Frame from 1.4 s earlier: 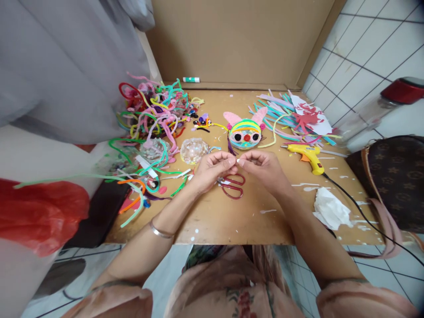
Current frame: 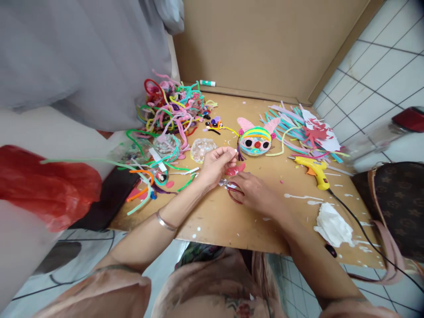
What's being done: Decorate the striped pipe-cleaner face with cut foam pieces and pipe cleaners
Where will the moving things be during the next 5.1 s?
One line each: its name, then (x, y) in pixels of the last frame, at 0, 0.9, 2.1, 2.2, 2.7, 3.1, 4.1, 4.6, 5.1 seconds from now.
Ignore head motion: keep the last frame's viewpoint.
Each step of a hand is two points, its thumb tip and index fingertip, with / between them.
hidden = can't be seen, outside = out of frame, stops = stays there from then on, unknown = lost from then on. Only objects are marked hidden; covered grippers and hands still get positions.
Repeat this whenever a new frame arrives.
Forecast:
red-handled scissors: (232, 188) (232, 186) (250, 165) (251, 168) (251, 169) (252, 170) (252, 172) (255, 174) (257, 174)
left hand: (240, 151)/(234, 156) (239, 150)/(233, 155) (236, 147)/(231, 152) (237, 148)/(232, 153) (238, 154)/(235, 157) (239, 156)/(235, 159) (242, 158)/(238, 161) (239, 160)/(236, 161) (239, 161)/(236, 162)
right hand: (233, 189)/(227, 186) (231, 188)/(226, 185) (243, 170)/(238, 159) (241, 172)/(237, 162) (245, 174)/(236, 169) (245, 175)/(238, 170) (244, 179)/(240, 174) (246, 182)/(242, 176) (248, 184)/(245, 178)

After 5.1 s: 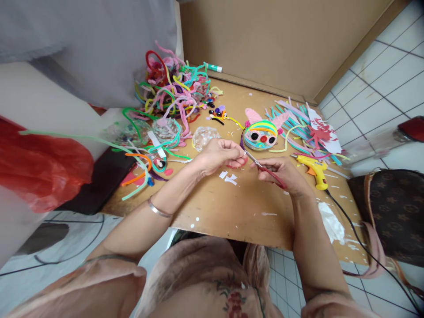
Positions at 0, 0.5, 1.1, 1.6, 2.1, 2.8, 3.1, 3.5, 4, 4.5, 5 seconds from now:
red-handled scissors: (264, 170) (264, 169) (265, 170) (255, 166) (235, 178) (239, 178) (239, 178) (239, 178) (239, 178) (238, 177) (238, 167)
small white foam piece: (245, 152) (245, 153) (244, 154) (238, 141) (244, 151) (248, 160) (254, 157) (254, 156) (253, 157) (244, 148) (240, 138)
left hand: (246, 155)/(242, 155) (245, 155)/(241, 156) (245, 156)/(241, 157) (240, 144)/(235, 146) (250, 150)/(242, 153) (252, 165)/(246, 166) (256, 157)/(250, 160) (259, 160)/(251, 161) (258, 160)/(249, 162) (249, 150)/(242, 153) (246, 140)/(239, 146)
right hand: (254, 179)/(249, 172) (254, 180)/(249, 173) (253, 182)/(249, 174) (247, 173)/(257, 164) (237, 175)/(233, 178) (248, 163)/(248, 167) (256, 157)/(254, 160) (256, 157)/(253, 160) (254, 158)/(251, 162) (240, 176)/(236, 177) (241, 175)/(236, 174)

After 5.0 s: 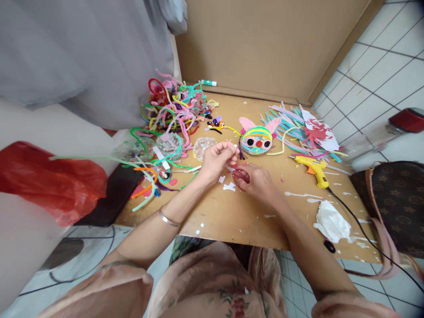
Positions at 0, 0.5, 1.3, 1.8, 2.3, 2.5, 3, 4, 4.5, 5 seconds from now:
red-handled scissors: (237, 172) (250, 159) (240, 166) (240, 166) (239, 169) (238, 168) stops
right hand: (241, 180)/(236, 179) (247, 169)/(245, 155) (234, 171)/(235, 164) (233, 172)/(233, 165) (232, 172)/(233, 165) (231, 172)/(233, 165) (229, 171)/(232, 164) (227, 172)/(231, 165) stops

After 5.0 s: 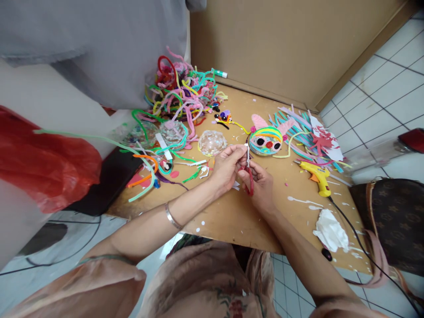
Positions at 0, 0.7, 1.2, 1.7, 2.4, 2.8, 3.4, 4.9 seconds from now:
red-handled scissors: (249, 169) (250, 169) (250, 170) (250, 170) (250, 171) (261, 165) (279, 161) (285, 160)
small white foam piece: (246, 145) (245, 144) (247, 146) (246, 145) (247, 146) (246, 146) (258, 166) (262, 160)
left hand: (248, 146)/(244, 152) (247, 147)/(244, 150) (248, 147)/(244, 152) (249, 146)/(244, 152) (249, 146)/(244, 153) (249, 148)/(245, 150) (258, 169)/(254, 171) (267, 164)/(257, 165)
right hand: (237, 172)/(239, 165) (243, 170)/(240, 167) (240, 171)/(240, 168) (242, 170)/(240, 168) (240, 170)/(241, 171) (250, 163)/(254, 160) (261, 165)/(268, 153) (264, 159)/(273, 153)

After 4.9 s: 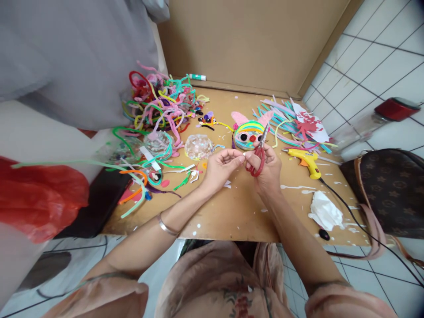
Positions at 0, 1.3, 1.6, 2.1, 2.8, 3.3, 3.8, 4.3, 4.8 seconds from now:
red-handled scissors: (260, 151) (230, 176) (236, 179) stops
yellow hot glue gun: (305, 158) (305, 158) (305, 158) (305, 158) (305, 158) (305, 158) (296, 153) (303, 161) (328, 134)
small white foam piece: (244, 155) (233, 146) (238, 152) (243, 159) (243, 158) (244, 159) (243, 158) (243, 159) (236, 154)
left hand: (248, 157)/(241, 160) (237, 145)/(232, 152) (243, 150)/(236, 156) (249, 159)/(243, 164) (240, 160)/(240, 161) (249, 160)/(244, 166) (249, 160)/(237, 166) (247, 161)/(235, 166) (243, 156)/(230, 162)
right hand: (245, 153)/(254, 146) (234, 176)/(226, 174) (246, 159)/(243, 158) (245, 159)/(245, 161) (245, 157)/(245, 160) (244, 158)/(244, 162) (292, 154)/(302, 154) (302, 167)/(310, 170) (310, 141)/(317, 146)

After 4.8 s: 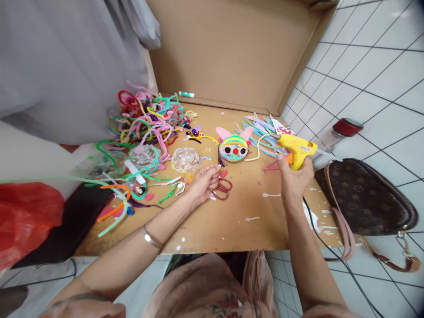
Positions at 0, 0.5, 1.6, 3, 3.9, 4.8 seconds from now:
yellow hot glue gun: (296, 147) (264, 155) (252, 165) (252, 166) (265, 160) (281, 173)
right hand: (281, 153)/(288, 157) (257, 165)/(264, 163) (250, 172)/(256, 176) (251, 173)/(256, 176) (257, 168)/(262, 173) (279, 178)/(287, 177)

